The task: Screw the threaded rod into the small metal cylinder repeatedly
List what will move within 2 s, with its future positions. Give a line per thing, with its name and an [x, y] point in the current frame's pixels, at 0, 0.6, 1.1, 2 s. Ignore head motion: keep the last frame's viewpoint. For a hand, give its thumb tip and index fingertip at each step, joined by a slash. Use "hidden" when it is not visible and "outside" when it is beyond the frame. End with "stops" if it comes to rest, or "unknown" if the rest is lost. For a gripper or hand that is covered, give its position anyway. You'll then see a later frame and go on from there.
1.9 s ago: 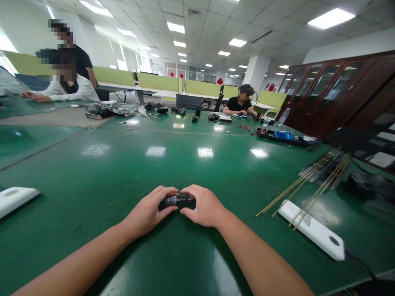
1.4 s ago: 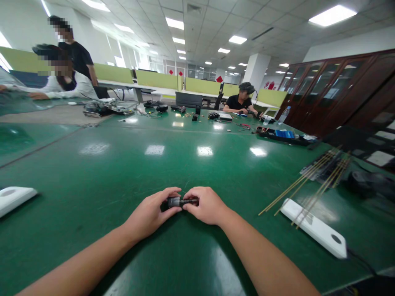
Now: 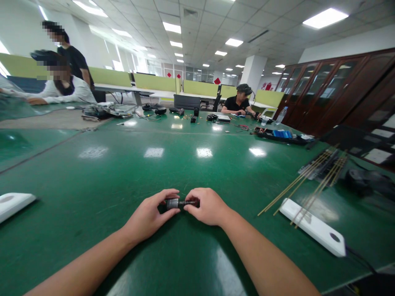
right hand: [187, 207]/[187, 203] [189, 207]/[189, 203] [191, 206]/[191, 202] [194, 204]/[194, 199]

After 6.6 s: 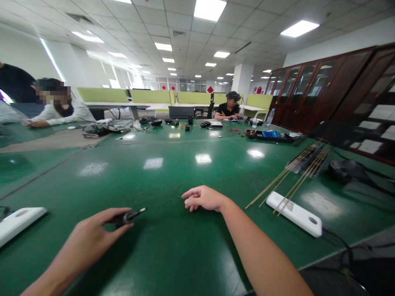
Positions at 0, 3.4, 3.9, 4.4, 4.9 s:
small metal cylinder with black threaded rod: [128, 217] [182, 208] [181, 208] [180, 208] [177, 204]
right hand: [186, 203]/[182, 198] [189, 208]/[184, 208] [189, 209]/[183, 208] [189, 208]/[183, 208] [182, 207]/[179, 206]

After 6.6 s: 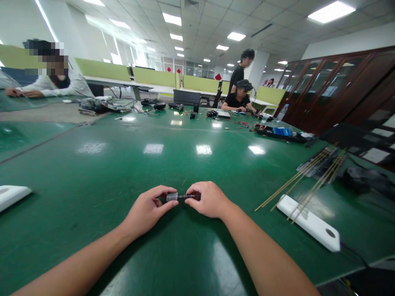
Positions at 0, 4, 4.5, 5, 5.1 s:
small metal cylinder with black threaded rod: [178, 197] hidden hidden hidden [162, 187]
right hand: [188, 201]/[187, 197] [194, 221]/[181, 207] [193, 221]/[179, 201] [193, 207]/[186, 189] [194, 202]/[190, 184]

